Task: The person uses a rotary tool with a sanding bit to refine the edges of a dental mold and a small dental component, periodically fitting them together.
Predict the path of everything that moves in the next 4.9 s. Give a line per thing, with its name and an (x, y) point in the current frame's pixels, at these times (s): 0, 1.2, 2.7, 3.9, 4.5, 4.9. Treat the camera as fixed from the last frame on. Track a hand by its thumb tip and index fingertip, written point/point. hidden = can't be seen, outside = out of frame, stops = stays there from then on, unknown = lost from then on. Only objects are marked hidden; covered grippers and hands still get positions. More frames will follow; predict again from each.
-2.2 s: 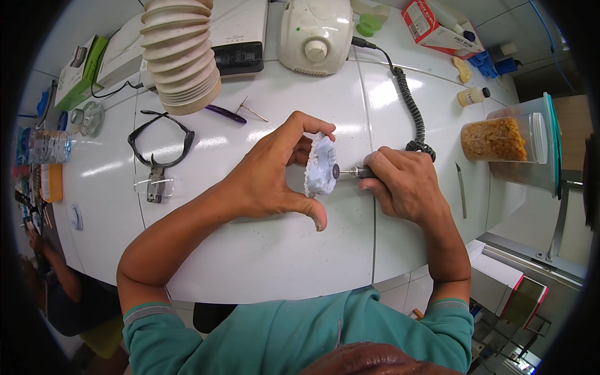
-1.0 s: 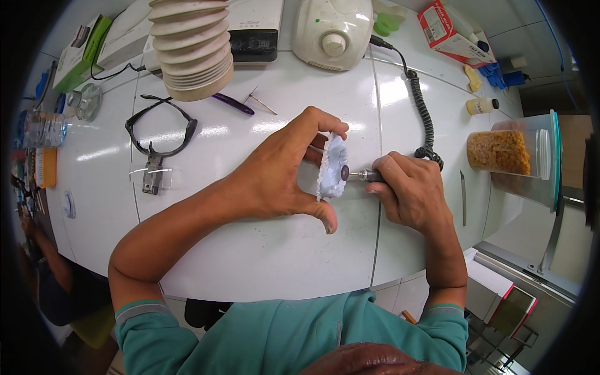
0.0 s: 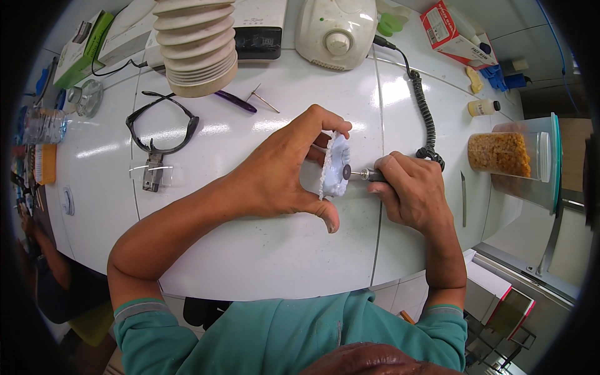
rotary tool handpiece with sanding disc: (379, 175) (413, 160) (390, 140) (399, 142) stops
left hand: (334, 235)/(347, 131) (332, 232)/(353, 129) (337, 237)/(352, 128) (337, 236)/(349, 132) (337, 230)/(351, 125) (339, 222)/(353, 119)
right hand: (364, 187)/(386, 177) (383, 170)/(398, 155) (355, 168)/(372, 151) (367, 171)/(379, 147) stops

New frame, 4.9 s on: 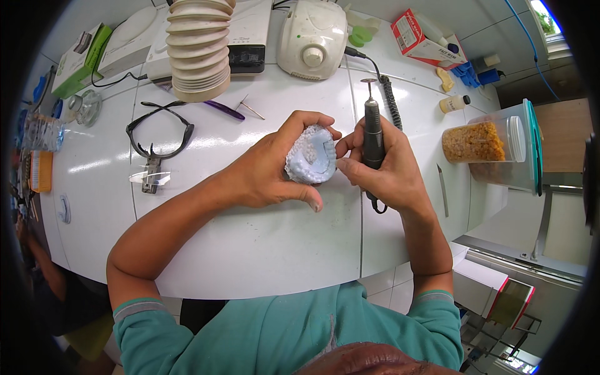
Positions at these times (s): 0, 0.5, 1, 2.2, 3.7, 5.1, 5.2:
rotary tool handpiece with sanding disc: (373, 137) (376, 155) (368, 171) stops
left hand: (323, 213)/(329, 122) (303, 181)/(326, 115) (304, 186)/(323, 127) (310, 184)/(328, 128) (321, 189)/(322, 134) stops
right hand: (343, 165)/(354, 142) (368, 161)/(371, 159) (358, 178)/(372, 172) (356, 173)/(372, 170) (357, 178)/(372, 172) stops

